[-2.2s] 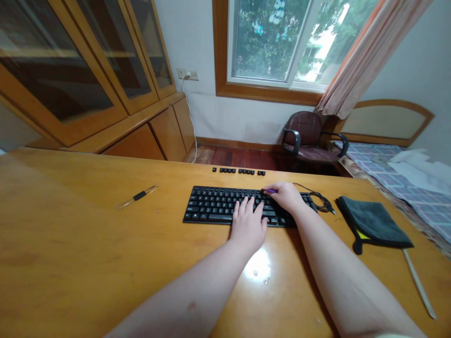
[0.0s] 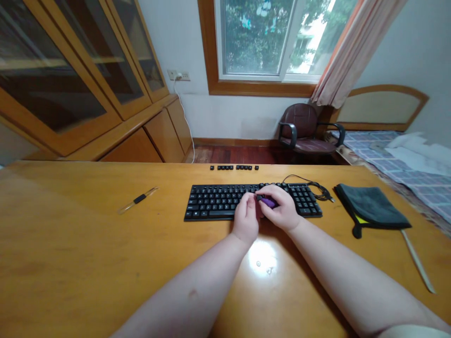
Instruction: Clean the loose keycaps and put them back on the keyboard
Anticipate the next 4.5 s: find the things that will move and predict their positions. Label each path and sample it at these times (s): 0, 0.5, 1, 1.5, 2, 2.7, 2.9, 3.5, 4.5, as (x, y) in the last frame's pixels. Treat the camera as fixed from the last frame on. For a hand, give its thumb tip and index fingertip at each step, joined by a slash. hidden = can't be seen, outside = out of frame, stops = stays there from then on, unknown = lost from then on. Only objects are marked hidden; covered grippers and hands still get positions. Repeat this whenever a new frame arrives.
purple cleaning cloth: (268, 202) (265, 207) (264, 195) (251, 193) (255, 190) (255, 199) (258, 205) stops
left hand: (252, 198)/(259, 203) (252, 194)/(255, 200) (252, 194)/(255, 202) (245, 195)/(250, 197) (245, 194)/(251, 199) (247, 192)/(251, 191) (248, 192)/(252, 190) (257, 195)/(259, 193) (256, 194)/(260, 193)
right hand: (262, 204)/(256, 197) (268, 191)/(257, 184) (272, 182)/(262, 179) (262, 192)/(259, 186) (259, 193)/(257, 191) (256, 197)/(254, 191) (256, 200)/(253, 191) (258, 204)/(254, 188) (255, 200)/(256, 192)

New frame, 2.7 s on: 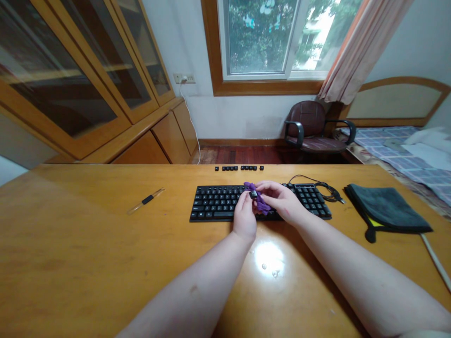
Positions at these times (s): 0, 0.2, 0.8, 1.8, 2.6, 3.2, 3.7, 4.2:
left hand: (251, 193)/(255, 192) (253, 193)/(257, 190) (261, 196)/(264, 193) (260, 195)/(265, 194) (260, 192)/(261, 188) (264, 195)/(263, 188) (263, 195)/(266, 190) (263, 197)/(268, 191)
right hand: (261, 198)/(259, 192) (261, 201)/(258, 191) (262, 205)/(259, 189) (260, 201)/(261, 192) (262, 197)/(262, 183) (259, 200)/(258, 186) (268, 188)/(263, 181) (263, 194)/(260, 187)

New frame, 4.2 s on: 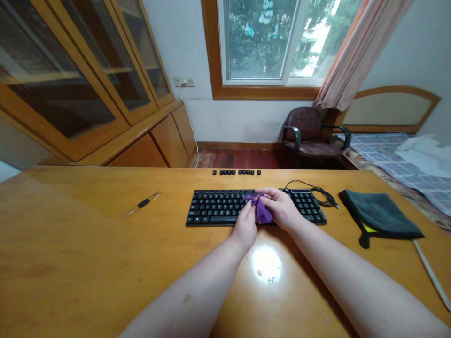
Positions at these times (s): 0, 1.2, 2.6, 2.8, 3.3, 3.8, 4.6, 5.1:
purple cleaning cloth: (261, 210) (265, 207) (276, 213) (276, 213) (276, 213) (276, 213) (270, 211) (264, 241)
black keycap: hidden (257, 206) (258, 191) (258, 190) (258, 191) hidden hidden hidden
black keycap: (259, 172) (259, 172) (259, 172) (259, 172) (259, 172) (259, 172) (264, 173) (254, 206)
left hand: (260, 203)/(265, 196) (256, 203)/(262, 208) (271, 223)/(276, 212) (270, 222)/(276, 212) (269, 222)/(275, 213) (269, 222)/(275, 214) (266, 214)/(271, 207) (249, 201)/(257, 203)
right hand: (260, 199)/(257, 192) (264, 195)/(265, 195) (260, 190)/(258, 188) (260, 190)/(258, 188) (259, 190)/(257, 191) (259, 190)/(258, 192) (263, 175)/(262, 173) (257, 211)/(250, 202)

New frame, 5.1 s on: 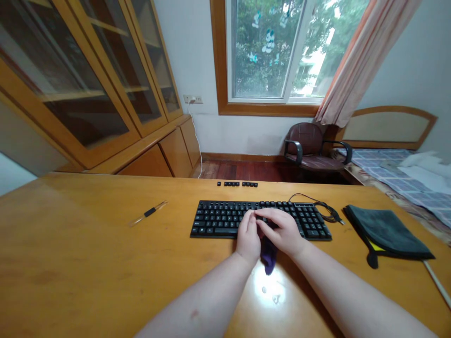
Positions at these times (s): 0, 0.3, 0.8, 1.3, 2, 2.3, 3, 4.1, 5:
purple cleaning cloth: (268, 254) (268, 253) (270, 233) (269, 228) (265, 234) (264, 234) (264, 234) (264, 231) (265, 230)
black keycap: (259, 218) (259, 217) (250, 209) (252, 211) (256, 214) (256, 215) (257, 215) hidden hidden
left hand: (254, 212)/(261, 215) (258, 213)/(262, 216) (247, 209)/(249, 210) (249, 209)/(253, 212) (255, 210)/(261, 213) (257, 212)/(264, 216) (260, 213)/(264, 214) stops
right hand: (261, 223)/(254, 214) (263, 221)/(256, 214) (274, 210)/(266, 200) (272, 200)/(275, 205) (261, 216)/(254, 210) (262, 221)/(254, 211) (260, 221)/(256, 214) (260, 214)/(256, 205) (264, 211)/(260, 210)

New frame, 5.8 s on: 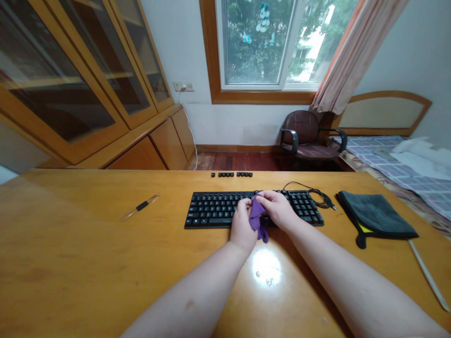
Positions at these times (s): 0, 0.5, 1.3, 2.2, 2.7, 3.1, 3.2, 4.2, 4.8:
purple cleaning cloth: (258, 218) (264, 222) (264, 228) (269, 224) (269, 224) (269, 224) (269, 224) (252, 213) (266, 229)
black keycap: (250, 175) (250, 175) (250, 175) (250, 175) (250, 175) (250, 175) (250, 175) (255, 174) (248, 199)
left hand: (260, 214)/(255, 204) (247, 202)/(249, 201) (252, 205)/(254, 200) (264, 217)/(259, 203) (263, 217)/(258, 205) (263, 217)/(262, 211) (262, 216)/(264, 218) (254, 209)/(259, 207) (247, 202)/(254, 208)
right hand: (255, 198)/(256, 203) (262, 196)/(258, 191) (254, 202)/(251, 195) (254, 193)/(252, 191) (259, 195)/(250, 193) (250, 194)/(250, 191) (249, 194)/(250, 192) (255, 177)/(255, 175) (252, 201)/(245, 198)

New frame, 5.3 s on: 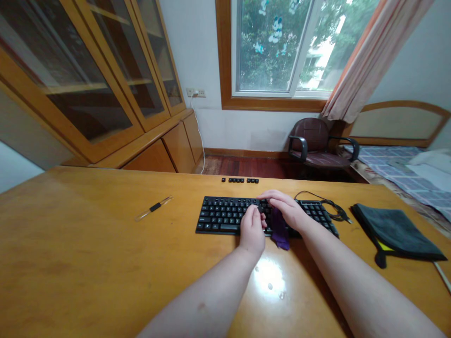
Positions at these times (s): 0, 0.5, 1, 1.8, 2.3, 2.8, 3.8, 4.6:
purple cleaning cloth: (279, 230) (274, 219) (269, 225) (263, 233) (262, 225) (262, 224) (271, 217) (273, 219)
left hand: (258, 207)/(263, 215) (255, 206)/(260, 210) (251, 205)/(258, 207) (255, 207)/(261, 204) (251, 206)/(257, 204) (257, 207)/(260, 204) (265, 211)/(269, 205) (259, 209)/(266, 213)
right hand: (270, 202)/(261, 202) (268, 196)/(261, 192) (264, 202)/(261, 203) (258, 212)/(256, 216) (258, 207)/(254, 203) (261, 207)/(252, 205) (263, 202)/(255, 204) (271, 192)/(266, 187)

